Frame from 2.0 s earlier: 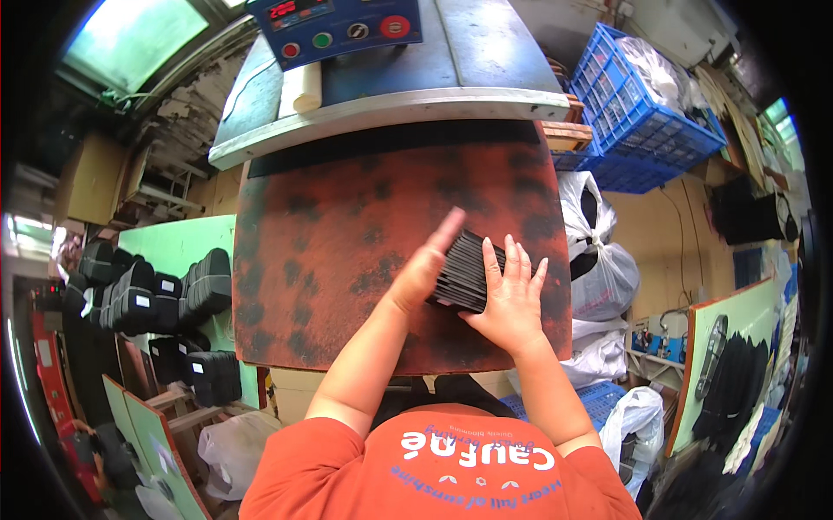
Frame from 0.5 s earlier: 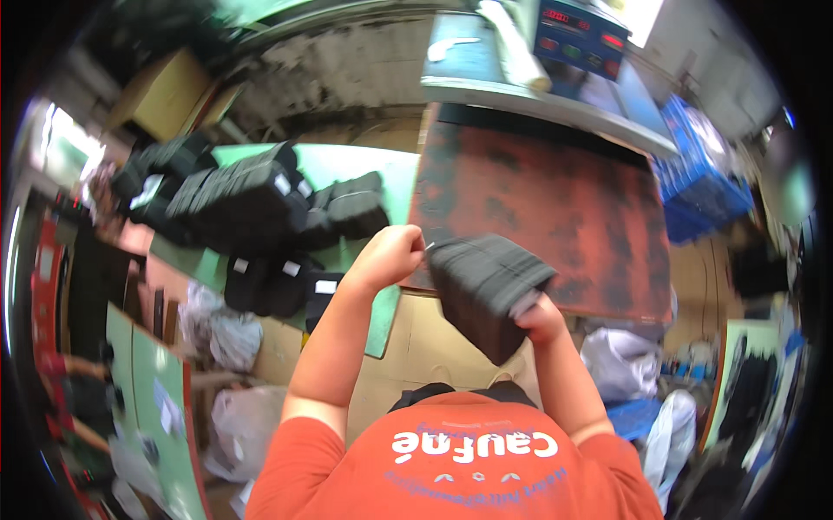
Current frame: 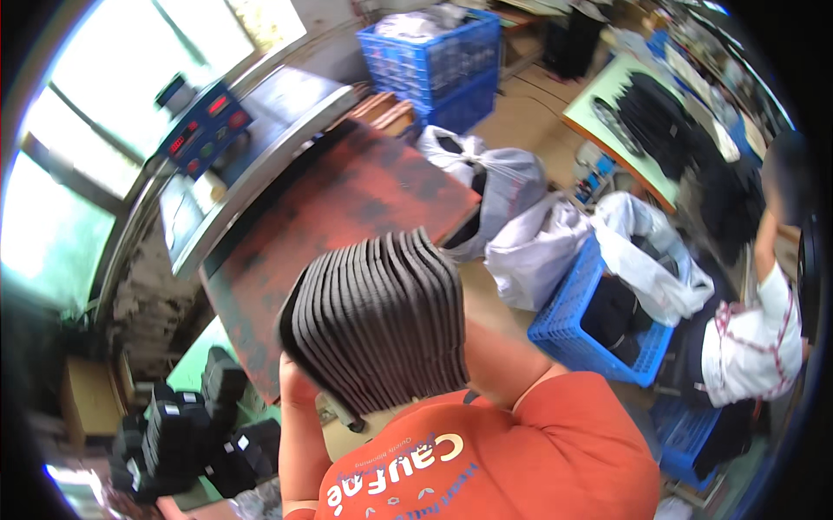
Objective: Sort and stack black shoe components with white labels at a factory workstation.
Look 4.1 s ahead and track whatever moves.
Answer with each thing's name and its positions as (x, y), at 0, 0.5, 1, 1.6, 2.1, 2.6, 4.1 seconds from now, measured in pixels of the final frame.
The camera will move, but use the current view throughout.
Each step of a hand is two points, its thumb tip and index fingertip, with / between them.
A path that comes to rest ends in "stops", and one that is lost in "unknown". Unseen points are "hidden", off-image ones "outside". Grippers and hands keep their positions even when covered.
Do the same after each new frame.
thick bundle of black shoe pieces: (377, 322) (547, 266) (584, 264) hidden hidden hidden hidden
stack of labeled black shoe pieces: (257, 450) (257, 450) (257, 450) (257, 450) (257, 450) (256, 438) (411, 175)
left hand: (302, 343)/(305, 323) (462, 250)/(460, 254) (508, 279)/(516, 272) (443, 332)/(446, 326) (263, 465)/(259, 470) (248, 456)/(255, 442) (325, 169)/(327, 174)
right hand: (409, 318)/(355, 304) (567, 266)/(533, 245) (593, 288)/(586, 237) (583, 210)/(589, 204) (292, 410)/(285, 403) (261, 440)/(260, 418) (424, 169)/(410, 173)

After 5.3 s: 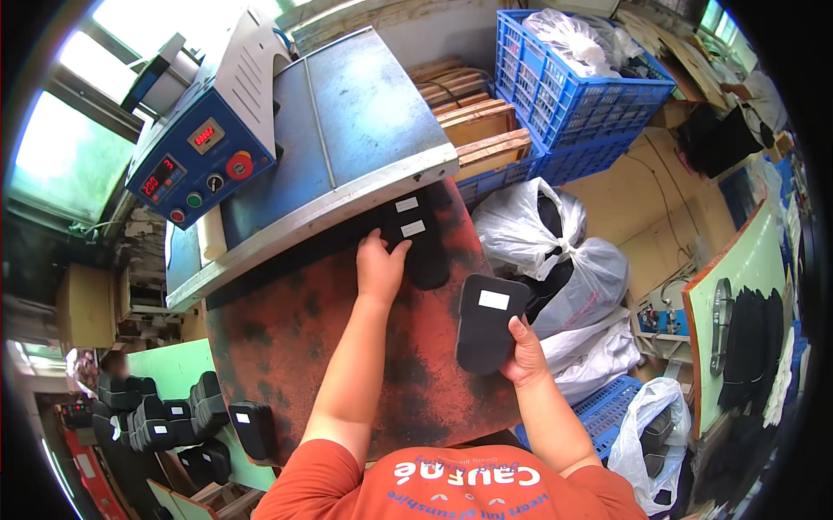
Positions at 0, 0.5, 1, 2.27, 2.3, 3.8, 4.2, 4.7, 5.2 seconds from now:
stack of labeled black shoe pieces: (489, 322) (482, 327) (489, 342) (504, 363) (503, 364) (504, 402) (535, 402) (490, 386) (426, 347)
black shoe piece with label: (419, 250) (416, 231) stops
black shoe piece with label: hidden hidden hidden hidden hidden hidden (485, 404) (486, 395) (487, 385)
left hand: (394, 240)/(378, 232) (447, 301)/(442, 304) (436, 287)/(427, 284) (462, 334)/(453, 325) (470, 341)/(466, 336) (473, 379)/(465, 368) (455, 382)/(449, 385) (455, 380)/(448, 377) (335, 248)/(329, 250)
right hand: (512, 321)/(496, 298) (500, 338)/(482, 307) (508, 351)/(489, 323) (520, 373)/(499, 342) (515, 374)/(496, 344) (513, 405)/(503, 376) (558, 404)/(529, 385) (498, 386)/(492, 354) (457, 323)/(409, 327)

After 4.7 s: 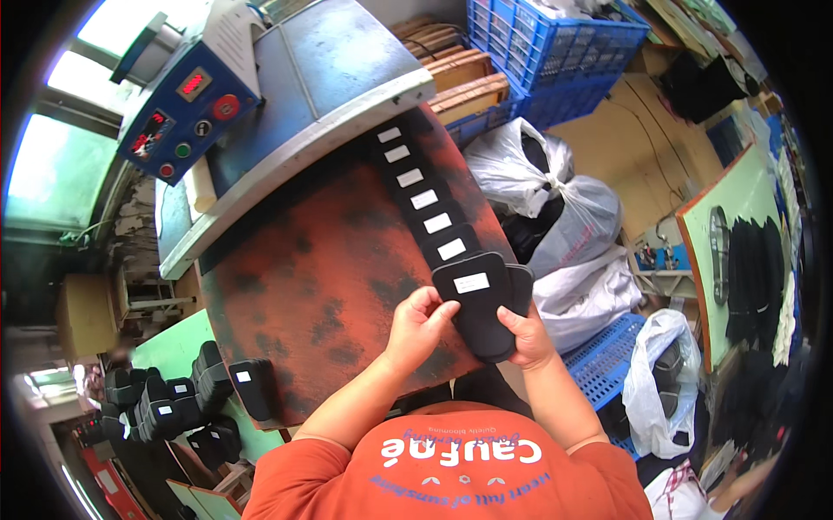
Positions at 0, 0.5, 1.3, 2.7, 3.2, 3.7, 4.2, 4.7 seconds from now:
stack of labeled black shoe pieces: (492, 307) (423, 272) (410, 258) (437, 270) hidden hidden hidden hidden
stack of labeled black shoe pieces: (255, 389) (255, 389) (255, 389) (255, 389) (255, 389) (261, 377) (315, 368) (445, 353)
black shoe piece with label: hidden (340, 193) (328, 178) stops
black shoe piece with label: hidden hidden hidden (374, 260) (363, 241) stops
left hand: (455, 307)/(447, 304) (321, 194)/(316, 197) (388, 246)/(381, 250) (354, 250)/(352, 251) (370, 272)/(366, 267) (254, 357)/(226, 354) (314, 374)/(296, 354) (358, 334)/(362, 326)
right hand: (500, 305)/(490, 276) (449, 244)/(402, 256) (418, 254)/(407, 235) (424, 266)/(418, 256) (408, 304)/(428, 260) (397, 342)/(391, 306) (321, 382)/(310, 360) (468, 360)/(433, 334)

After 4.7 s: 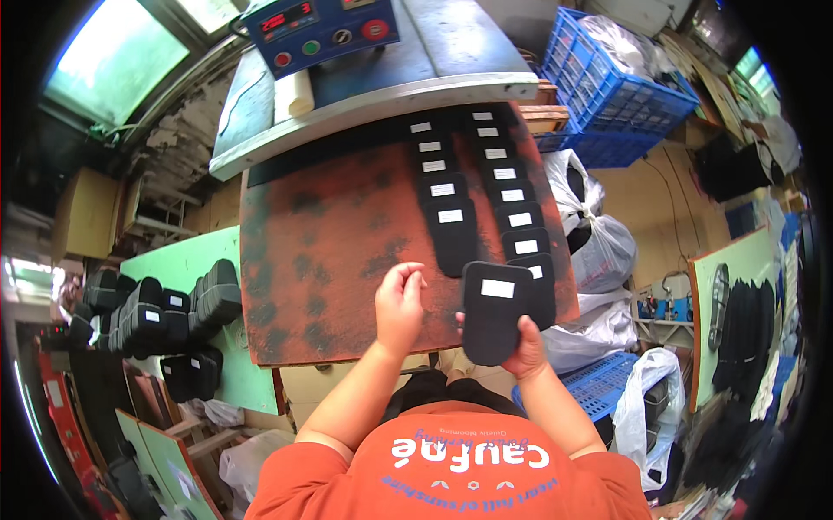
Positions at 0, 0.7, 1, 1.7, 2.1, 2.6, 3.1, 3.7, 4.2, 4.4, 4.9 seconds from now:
stack of labeled black shoe pieces: (495, 312) (536, 324) (508, 326) (514, 341) (538, 346) (490, 311) (414, 246) (413, 232) (435, 243) (423, 251) (423, 259)
black shoe piece with label: hidden (460, 263) (464, 244) stops
black shoe piece with label: hidden hidden hidden hidden hidden hidden (369, 159) (364, 142) stops
left hand: (416, 275)/(421, 268) (431, 247)/(430, 250) (477, 290)/(473, 285) (483, 321)/(481, 315) (453, 302)/(448, 306) (459, 305)/(455, 306) (361, 165)/(350, 164) (391, 204)/(384, 195) (355, 191)/(351, 193) (378, 208)/(371, 201) (397, 242)/(394, 231)
right hand: (519, 318)/(483, 294) (562, 335)/(522, 309) (524, 333)/(507, 310) (534, 354)/(506, 329) (551, 358)/(525, 331) (499, 322)/(486, 294) (426, 259)/(412, 235) (429, 232)/(413, 222) (443, 243)/(428, 234) (432, 251)/(423, 241) (448, 251)/(419, 248)

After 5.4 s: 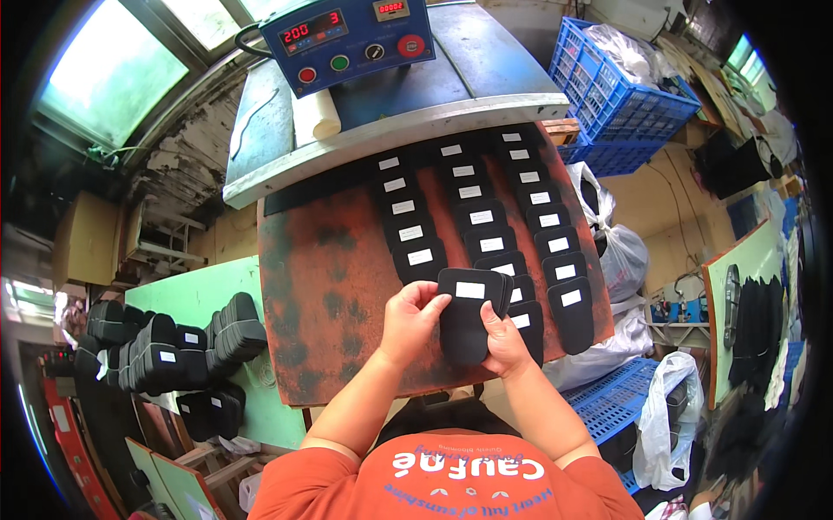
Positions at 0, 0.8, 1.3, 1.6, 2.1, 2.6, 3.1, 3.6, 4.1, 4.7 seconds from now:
stack of labeled black shoe pieces: (471, 312) (502, 338) hidden hidden hidden hidden hidden hidden hidden hidden
stack of labeled black shoe pieces: (225, 409) (225, 409) (225, 409) (225, 409) (227, 406) (246, 426) (235, 396) (350, 355) (369, 320) (378, 292)
black shoe piece with label: hidden (456, 331) (437, 311) stops
left hand: (445, 298)/(440, 289) (431, 317)/(423, 309) (436, 336)/(426, 322) (431, 336)/(416, 327) (231, 406)/(213, 407) (254, 434)/(258, 419) (249, 408)/(248, 385) (319, 349)/(301, 326) (362, 318)/(354, 307) (328, 198)/(317, 195)
right hand: (488, 302)/(460, 299) (500, 327)/(482, 321) (479, 354)/(477, 336) (505, 352)/(511, 325) (368, 381)/(361, 367) (261, 420)/(269, 398) (265, 390)/(265, 363) (397, 348)/(363, 326) (389, 325)/(376, 299) (403, 306)/(396, 277)

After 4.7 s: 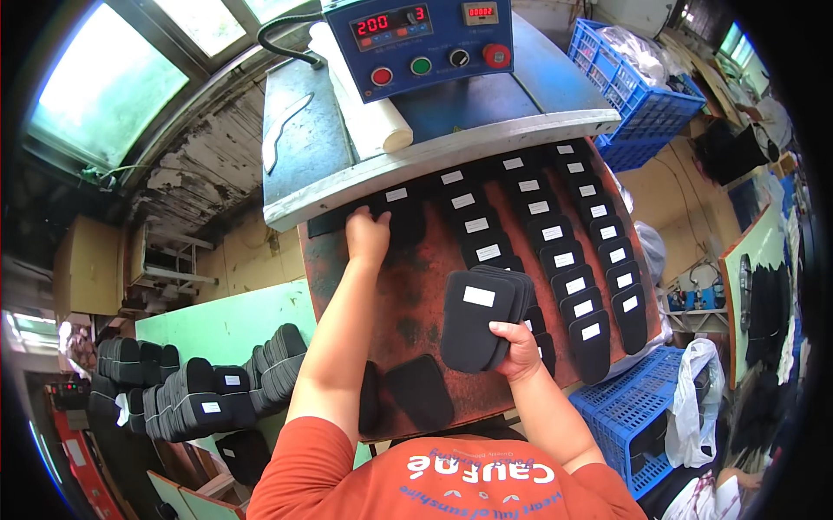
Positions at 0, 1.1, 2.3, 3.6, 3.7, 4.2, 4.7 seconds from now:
stack of labeled black shoe pieces: (482, 318) (501, 314) (498, 344) (479, 365) (484, 362) (481, 382) (467, 406)
black shoe piece with label: (401, 216) (403, 196) stops
black shoe piece with label: hidden (414, 244) (408, 220) stops
black shoe piece with label: (419, 391) (419, 391) (419, 391) (426, 380) (425, 378) (422, 380) (438, 385)
left hand: (382, 212)/(367, 208) (381, 225)/(378, 228) (457, 314)/(454, 303) (426, 383)/(382, 359) (426, 387)/(378, 360) (409, 393)/(381, 374) (470, 412)/(459, 382)
right hand: (494, 328)/(480, 297) (523, 306)/(478, 295) (511, 330)/(477, 321) (474, 338)/(460, 334) (474, 341)/(463, 332) (472, 364)/(466, 352) (474, 405)/(440, 384)

